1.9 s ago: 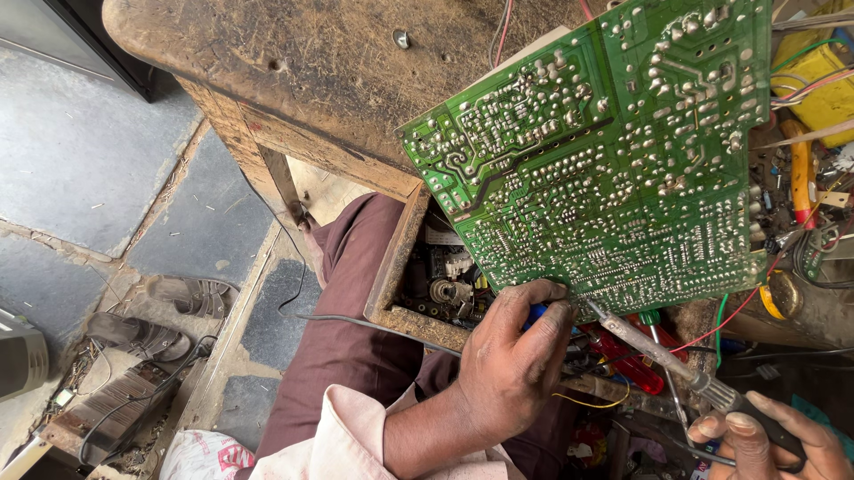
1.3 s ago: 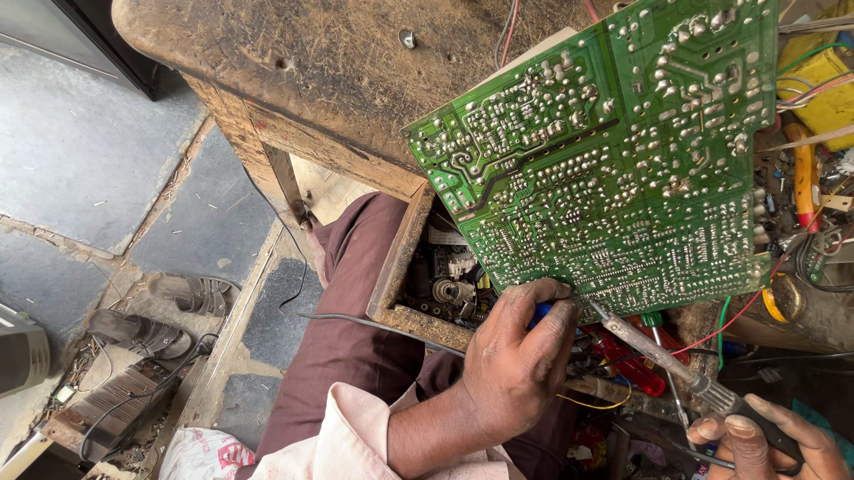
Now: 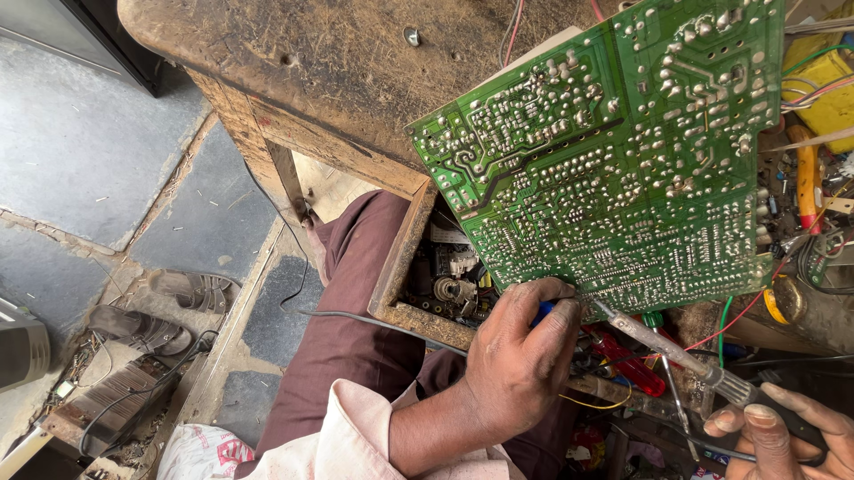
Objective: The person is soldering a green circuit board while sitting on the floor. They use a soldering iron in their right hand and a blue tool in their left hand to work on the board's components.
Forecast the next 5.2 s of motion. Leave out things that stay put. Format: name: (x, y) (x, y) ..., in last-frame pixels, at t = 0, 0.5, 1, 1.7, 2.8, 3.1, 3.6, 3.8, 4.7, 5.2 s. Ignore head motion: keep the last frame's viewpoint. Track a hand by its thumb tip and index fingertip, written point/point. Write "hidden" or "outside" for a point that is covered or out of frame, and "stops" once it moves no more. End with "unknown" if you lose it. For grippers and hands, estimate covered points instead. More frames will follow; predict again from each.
right hand: (747, 418)/(749, 410) (746, 409)/(719, 424) (764, 402)/(735, 412) (749, 415)/(738, 420) (757, 410)/(745, 406) (757, 406)/(729, 419) (754, 411)/(754, 407) (767, 402)/(772, 409) (770, 393)/(736, 427) (752, 405)/(728, 398)

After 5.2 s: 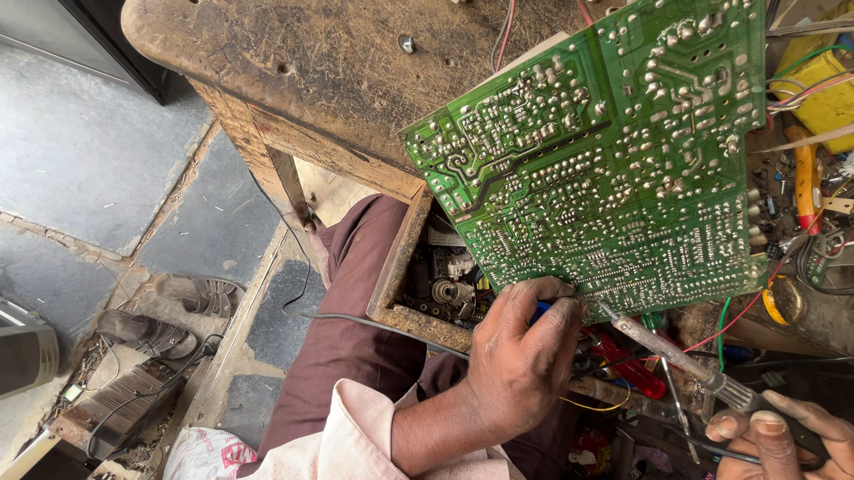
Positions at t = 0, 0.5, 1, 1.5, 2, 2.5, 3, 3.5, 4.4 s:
right hand: (754, 407)/(731, 401) (762, 416)/(764, 408) (774, 422)/(747, 407) (766, 398)/(715, 415) (771, 399)/(727, 422) (758, 419)/(760, 415) (773, 402)/(733, 424) (781, 400)/(738, 422) (773, 401)/(732, 433)

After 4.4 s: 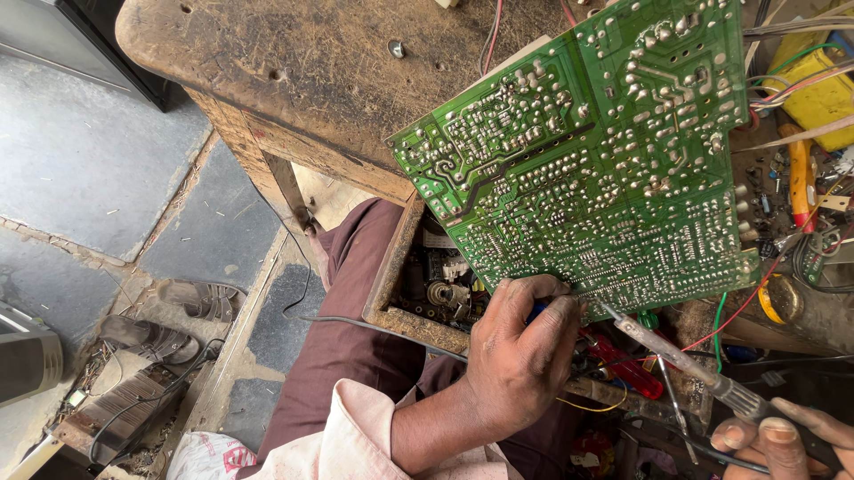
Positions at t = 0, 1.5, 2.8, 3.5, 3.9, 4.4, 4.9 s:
soldering iron: (723, 391) (734, 370) (732, 373) (736, 369) (736, 375) (733, 375) (730, 370)
right hand: (772, 398)/(731, 431) (779, 402)/(778, 408) (775, 407)/(776, 418) (781, 398)/(795, 399) (792, 401)/(760, 405) (790, 391)/(754, 420) (771, 407)/(771, 429)

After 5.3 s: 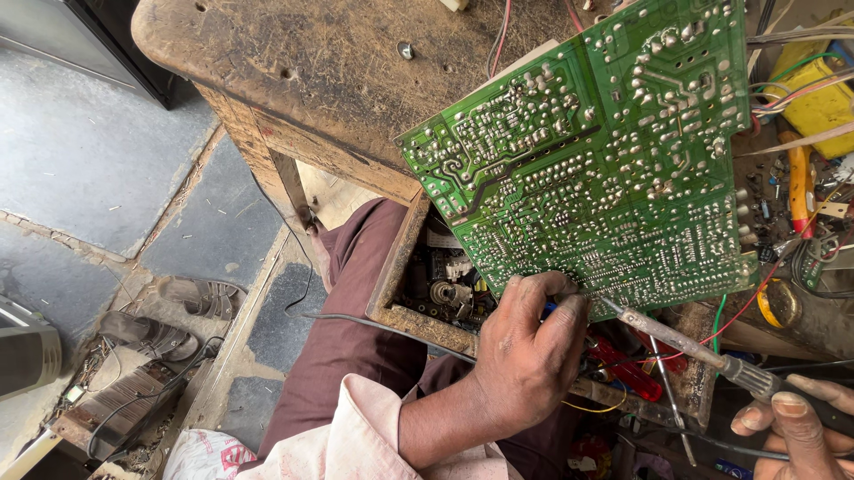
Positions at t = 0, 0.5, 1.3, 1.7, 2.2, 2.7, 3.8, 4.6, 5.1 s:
right hand: (780, 395)/(786, 399) (775, 402)/(782, 408) (778, 399)/(742, 427) (779, 407)/(755, 436) (779, 415)/(791, 407) (775, 416)/(780, 412) (782, 396)/(749, 438) (781, 417)/(780, 414) (782, 417)/(761, 416)

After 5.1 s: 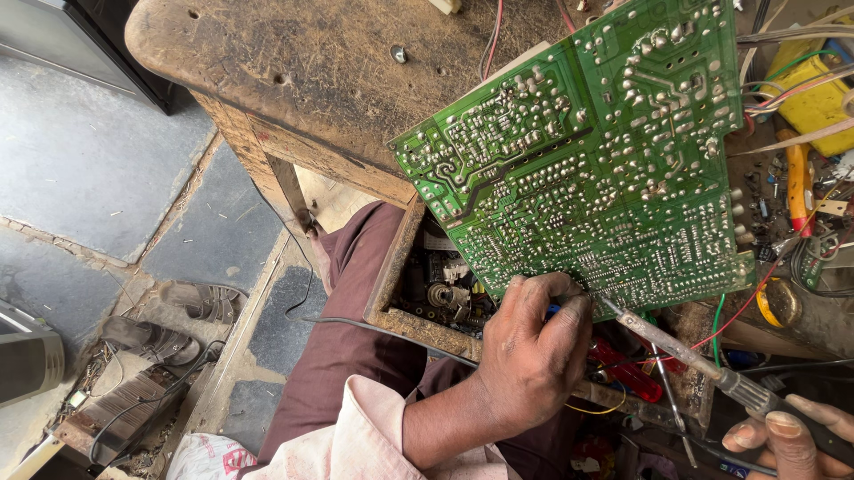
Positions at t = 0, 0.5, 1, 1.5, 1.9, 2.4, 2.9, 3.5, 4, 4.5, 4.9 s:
soldering iron: (727, 381) (736, 388) (730, 382) (734, 375) (735, 373) (734, 372) (731, 374) (739, 386) (718, 390) (711, 388) (710, 387)
small blue hand tool: (552, 309) (543, 315) (544, 314) (551, 312) (556, 310) (558, 309) (556, 310) (540, 311) (535, 317) stops
left hand: (587, 321)/(589, 298) (582, 321)/(578, 304) (584, 320)/(581, 306) (585, 319)/(585, 303) (586, 320)/(591, 299) (590, 319)/(594, 296) (590, 317)/(594, 298) (581, 313)/(581, 299) (571, 324)/(576, 299) (572, 328)/(577, 306) (571, 329)/(575, 309)
right hand: (782, 416)/(761, 416) (797, 405)/(746, 430) (774, 401)/(727, 422) (773, 409)/(777, 411) (782, 405)/(793, 405) (780, 408)/(794, 399) (778, 413)/(787, 410) (788, 407)/(744, 410) (772, 416)/(735, 443) (751, 425)/(747, 431) (752, 423)/(749, 431)

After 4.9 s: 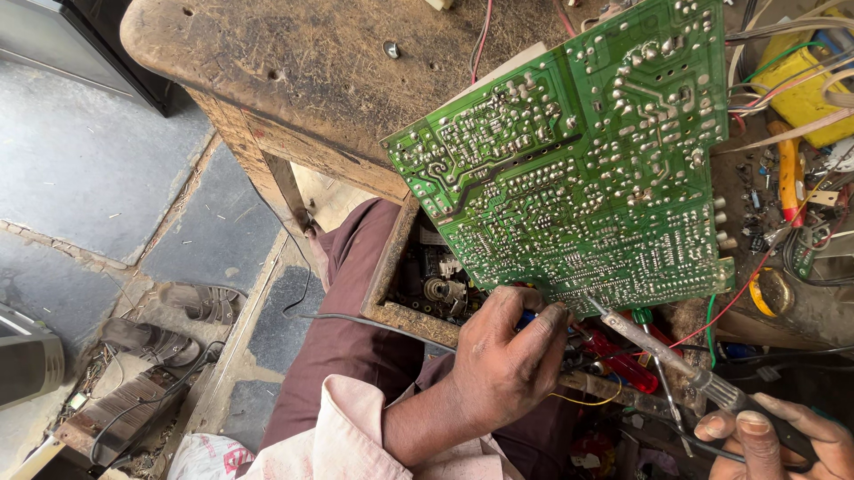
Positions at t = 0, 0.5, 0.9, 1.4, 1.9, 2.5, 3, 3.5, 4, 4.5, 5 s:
green circuit board: (579, 172) (583, 172) (581, 173) (575, 171) (572, 183) (574, 182) (576, 182) (576, 181) (572, 183) (540, 254) (561, 253)
soldering iron: (705, 383) (706, 384) (703, 382) (711, 385) (715, 386) (736, 393) (720, 387) (718, 384) (751, 400) (835, 385) outside
small blue hand tool: (527, 317) (529, 316) (528, 316) (526, 315) (524, 316) (532, 329) (531, 327) (531, 325) (523, 331) (511, 392) (508, 390)
left hand: (560, 325)/(564, 306) (560, 325)/(563, 306) (559, 325)/(564, 303) (562, 323)/(565, 299) (562, 320)/(563, 302) (569, 330)/(575, 310) (567, 329)/(569, 305) (565, 329)/(567, 304) (563, 332)/(563, 309) (560, 381)/(551, 373) (558, 374)/(550, 363)
right hand: (746, 418)/(742, 426) (744, 426)/(740, 432) (739, 417)/(734, 424) (787, 414)/(741, 419) (771, 420)/(745, 431) (774, 411)/(742, 422) (758, 426)/(753, 426) (773, 423)/(750, 415) (768, 430)/(755, 430) (750, 385)/(769, 391) (721, 325)/(759, 352)

